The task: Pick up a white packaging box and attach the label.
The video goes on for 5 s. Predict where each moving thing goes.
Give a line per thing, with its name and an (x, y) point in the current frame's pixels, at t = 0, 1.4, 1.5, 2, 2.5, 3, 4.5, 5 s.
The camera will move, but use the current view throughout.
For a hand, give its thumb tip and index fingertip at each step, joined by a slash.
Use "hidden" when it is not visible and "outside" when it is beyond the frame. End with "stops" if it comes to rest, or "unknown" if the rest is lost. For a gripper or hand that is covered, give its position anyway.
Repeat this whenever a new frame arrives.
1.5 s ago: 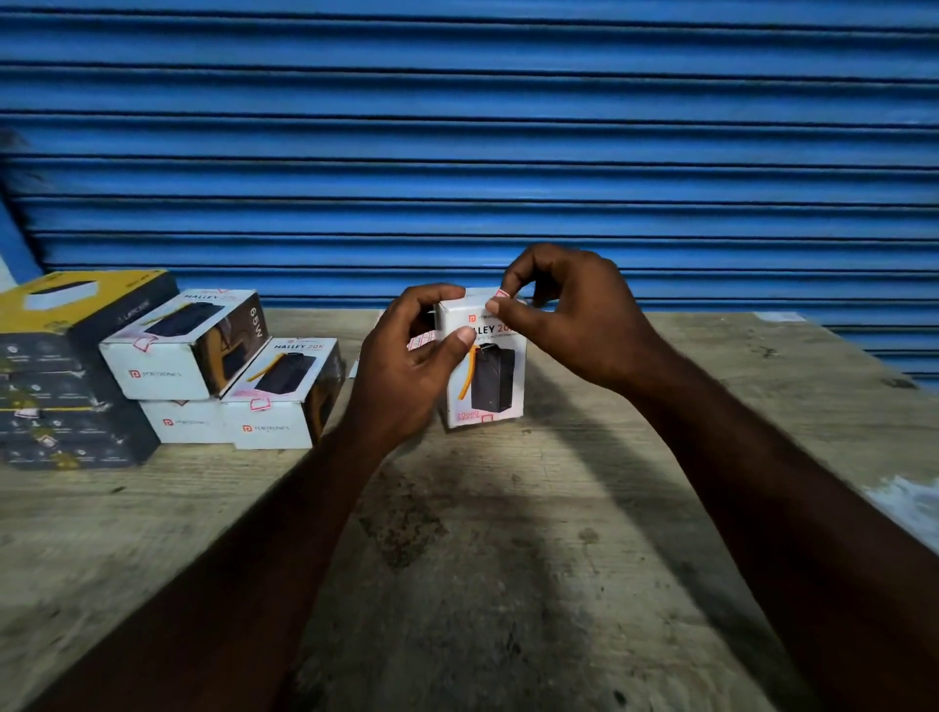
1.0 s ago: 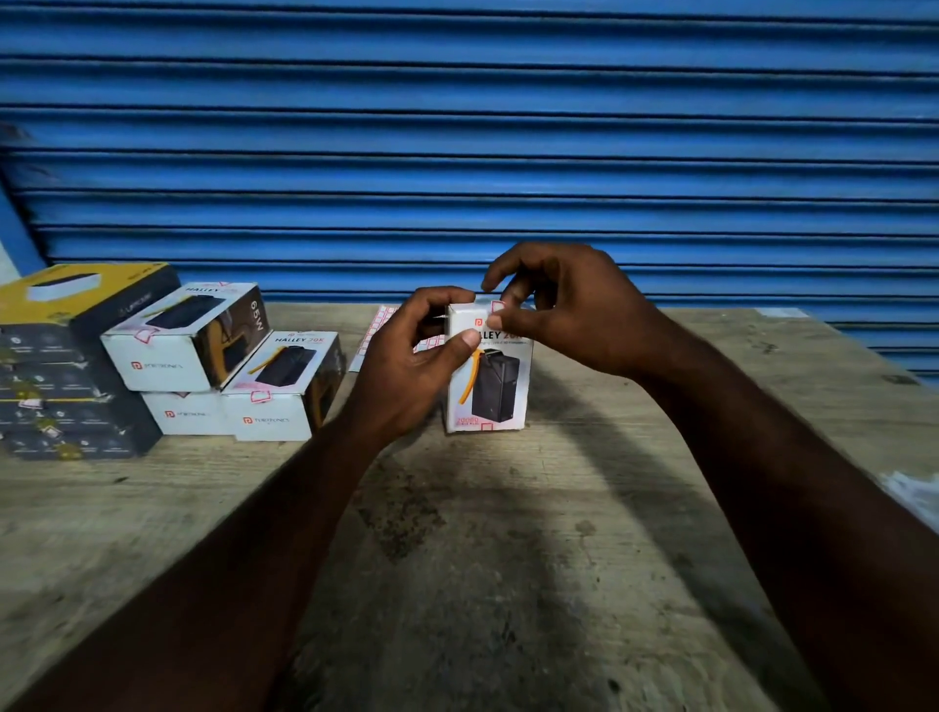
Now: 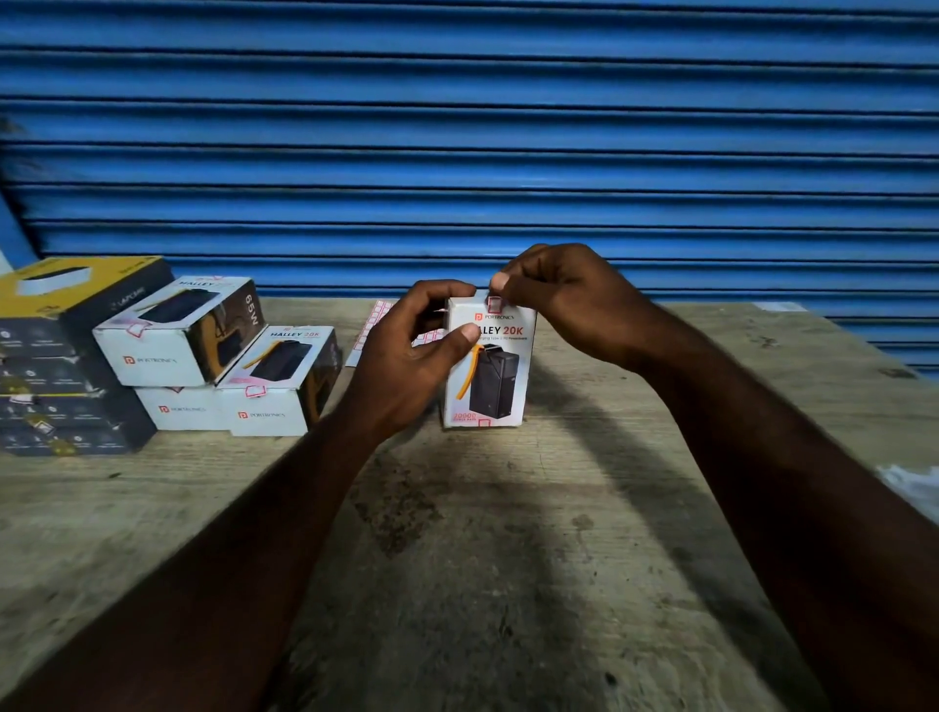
right hand: (494, 277)/(491, 303) (492, 299)/(494, 302) (493, 299)/(495, 303) (498, 301)/(499, 303) (494, 302)/(496, 304) (487, 310)/(495, 303) (498, 313)/(504, 304) (496, 307)/(496, 301)

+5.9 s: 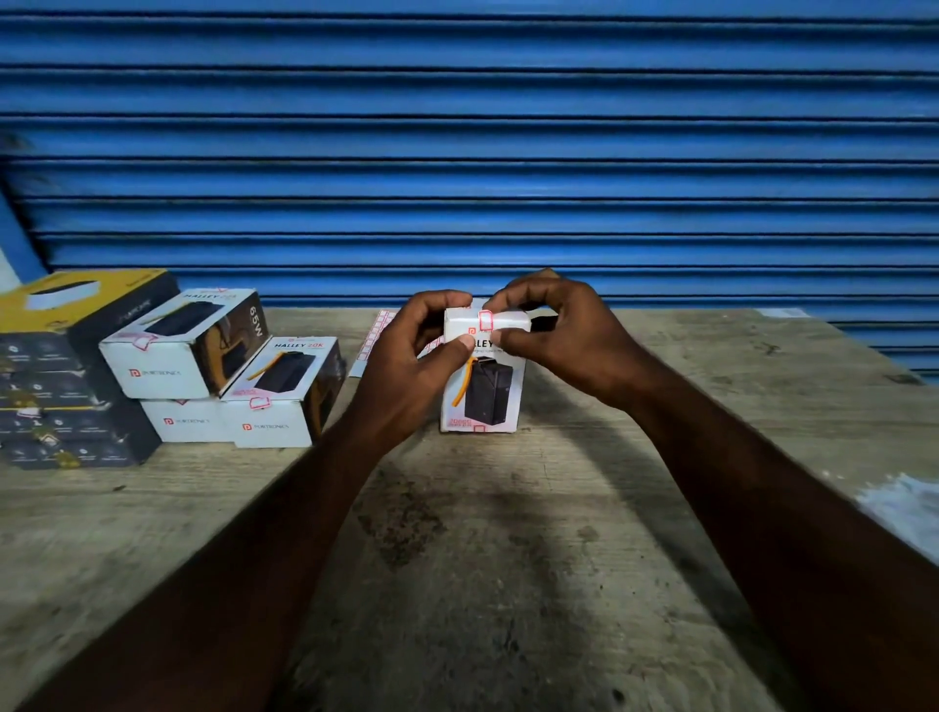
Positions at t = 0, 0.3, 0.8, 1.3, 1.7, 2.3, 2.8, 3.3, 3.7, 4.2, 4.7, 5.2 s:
white Halley 20K power bank box: (484, 367) (479, 370) (476, 369) (474, 369) (487, 369) (497, 371) (502, 364) (501, 364) (500, 365) (499, 353) stops
small red-bordered label: (486, 320) (476, 323) (471, 325) (470, 323) (484, 322) (495, 320) (508, 333) (507, 333) (509, 334) (496, 338) (508, 341) (499, 345)
left hand: (469, 339)/(467, 302) (476, 330)/(466, 298) (475, 327)/(461, 289) (470, 326)/(450, 284) (460, 330)/(455, 282) (473, 339)/(470, 293) (480, 347)/(476, 292) (476, 347)/(474, 292) (478, 346)/(477, 293) (495, 310)/(475, 294) (507, 331)/(489, 307) (477, 326)/(503, 306)
right hand: (496, 336)/(488, 308) (496, 330)/(483, 309) (489, 346)/(484, 315) (483, 343)/(482, 314) (474, 327)/(489, 311) (477, 319)/(498, 313) (505, 319)/(508, 298) (508, 313)/(507, 300) (516, 306)/(510, 300) (518, 316)/(520, 292) (515, 316)/(509, 295) (505, 331)/(509, 300)

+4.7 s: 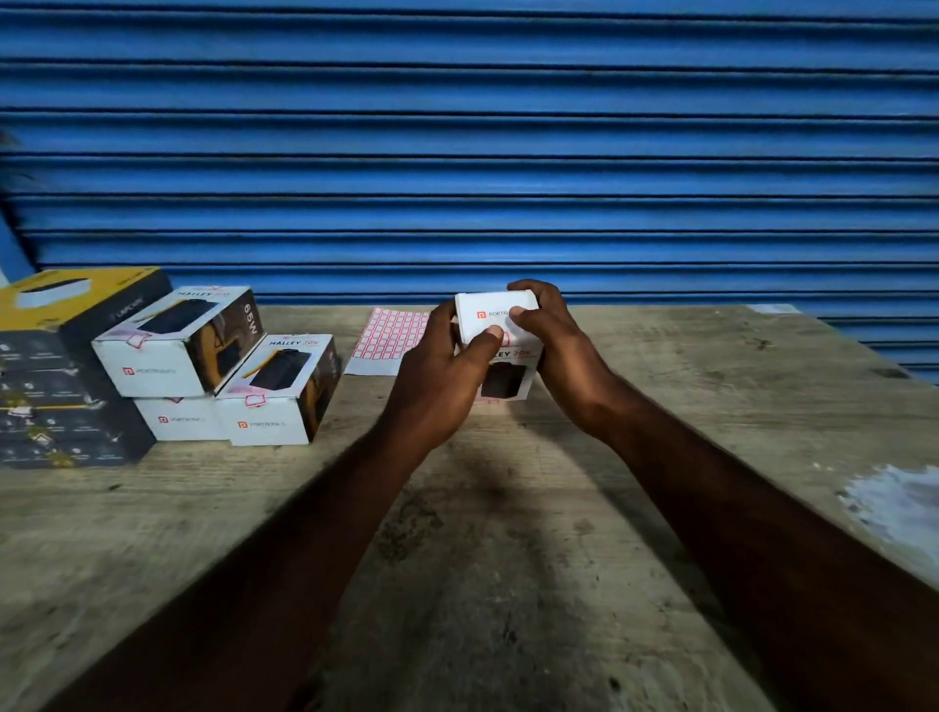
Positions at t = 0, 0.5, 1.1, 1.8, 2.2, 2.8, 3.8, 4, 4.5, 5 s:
white Halley 20K power bank box: (499, 345) (501, 346) (498, 348) (493, 349) (494, 354) (487, 362) (660, 382) (773, 386) (933, 389) outside
small red-bordered label: (503, 338) (495, 342) (491, 344) (495, 340) (508, 339) (502, 321) (569, 305) (648, 311) hidden hidden
left hand: (502, 328)/(485, 304) (472, 322)/(498, 302) (485, 327)/(496, 310) (502, 339)/(475, 298) (500, 355)/(457, 278) (490, 354)/(469, 290) (551, 348)/(546, 356) (632, 339)/(627, 355) (767, 350)/(769, 365) (777, 357)/(783, 378)
right hand: (510, 312)/(504, 292) (500, 328)/(504, 297) (510, 309)/(501, 304) (521, 304)/(500, 303) (505, 304)/(519, 272) (501, 333)/(495, 310) (619, 340)/(603, 352) (697, 336)/(694, 360) (825, 348)/(825, 354) (849, 345)/(845, 371)

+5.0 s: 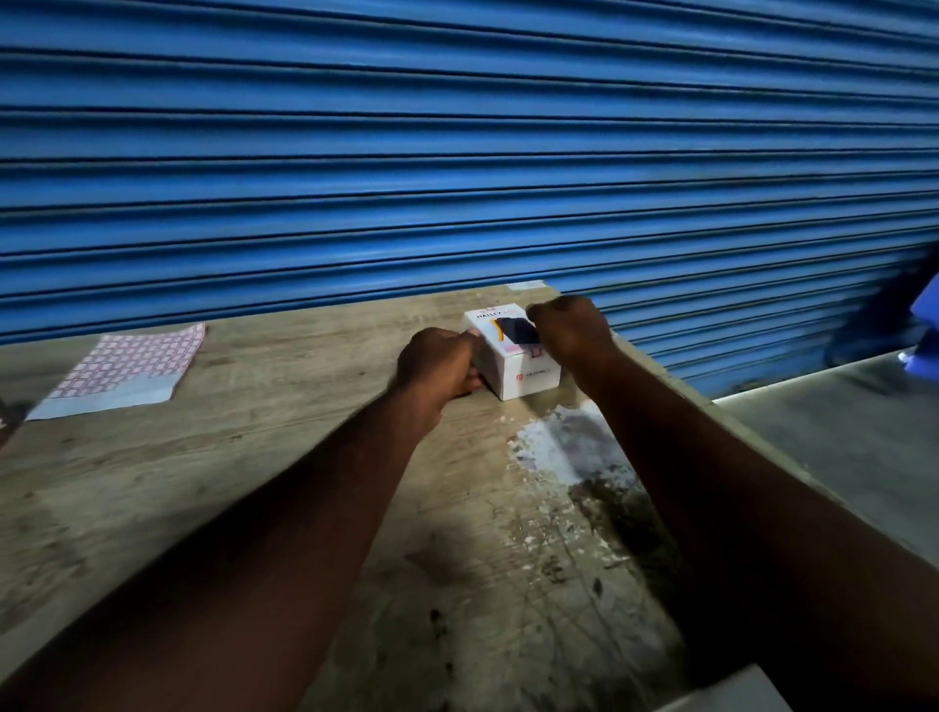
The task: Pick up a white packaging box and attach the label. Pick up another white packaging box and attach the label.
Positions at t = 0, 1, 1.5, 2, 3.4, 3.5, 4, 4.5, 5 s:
white Halley 20K power bank box: (514, 351) (296, 384) stops
white Halley 20K power bank box: outside outside outside outside (91, 327) (134, 324) (188, 347) (159, 394) (165, 399)
small red-bordered label: hidden hidden hidden hidden outside (38, 268) (113, 289) (90, 350) (99, 360)
left hand: (474, 330)/(481, 348) outside outside outside outside (35, 352)/(17, 331) (123, 367)/(83, 345) (74, 364)/(46, 335) (89, 375)/(67, 331)
right hand: (525, 312)/(530, 334) outside outside outside (77, 348)/(100, 297) (104, 357)/(142, 295) (171, 387)/(173, 275) (140, 375)/(105, 326) (135, 378)/(121, 336)

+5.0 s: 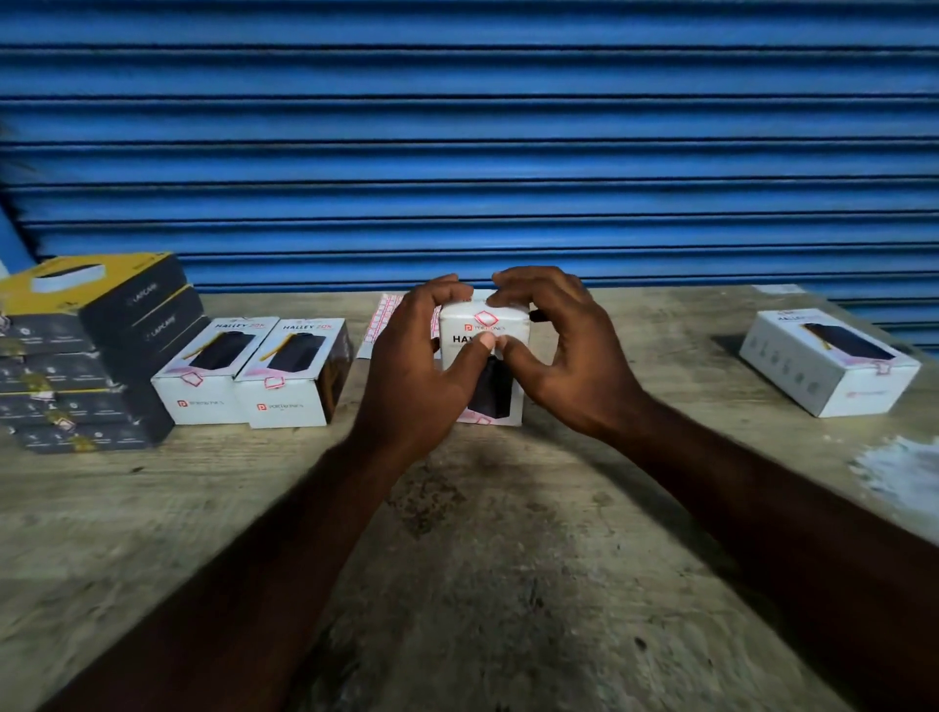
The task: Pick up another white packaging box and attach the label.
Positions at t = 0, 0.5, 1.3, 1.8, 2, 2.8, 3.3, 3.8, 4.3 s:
left hand: (487, 329)/(469, 288) (465, 332)/(462, 299) (470, 331)/(462, 303) stops
right hand: (504, 337)/(498, 298) (510, 336)/(494, 295) (503, 336)/(489, 303) (500, 338)/(491, 309) (503, 333)/(493, 308) (496, 305)/(491, 308) (491, 309)/(493, 309) (494, 297)/(492, 303) (489, 299)/(486, 306)

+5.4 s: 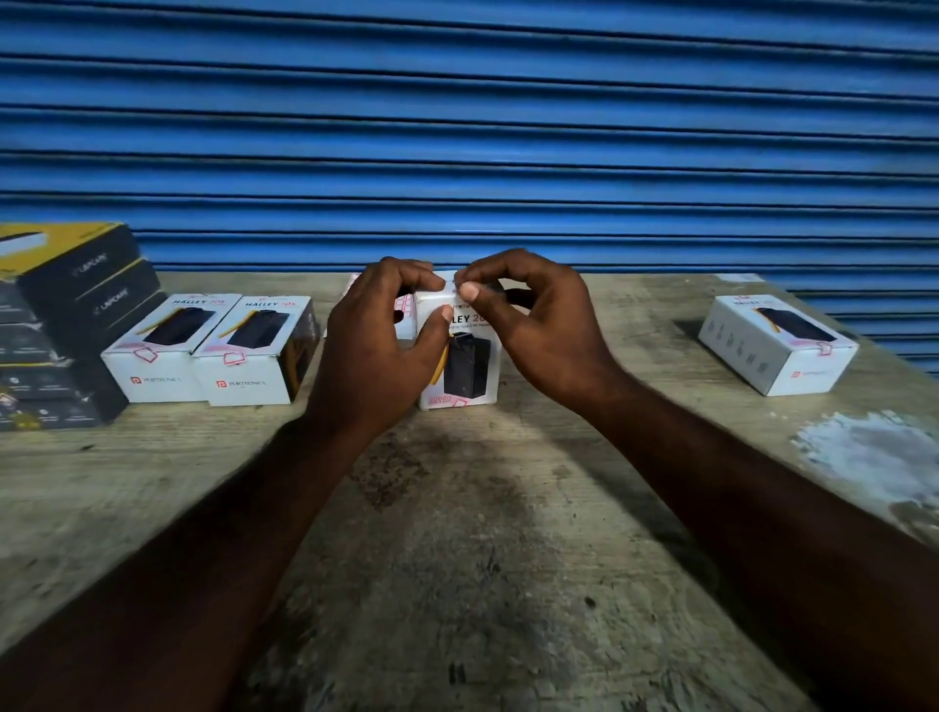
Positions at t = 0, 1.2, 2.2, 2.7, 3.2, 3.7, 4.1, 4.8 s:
left hand: (443, 306)/(429, 280) (445, 302)/(429, 278) (442, 303)/(430, 278) (441, 302)/(429, 278) (440, 302)/(435, 279) (438, 303)/(427, 261) (439, 304)/(423, 257) (456, 301)/(415, 250)
right hand: (468, 285)/(464, 282) (476, 283)/(473, 282) (488, 280)/(469, 284) (459, 300)/(460, 287) (459, 296)/(463, 280) (466, 293)/(468, 260) (473, 306)/(483, 266) (474, 293)/(477, 272)

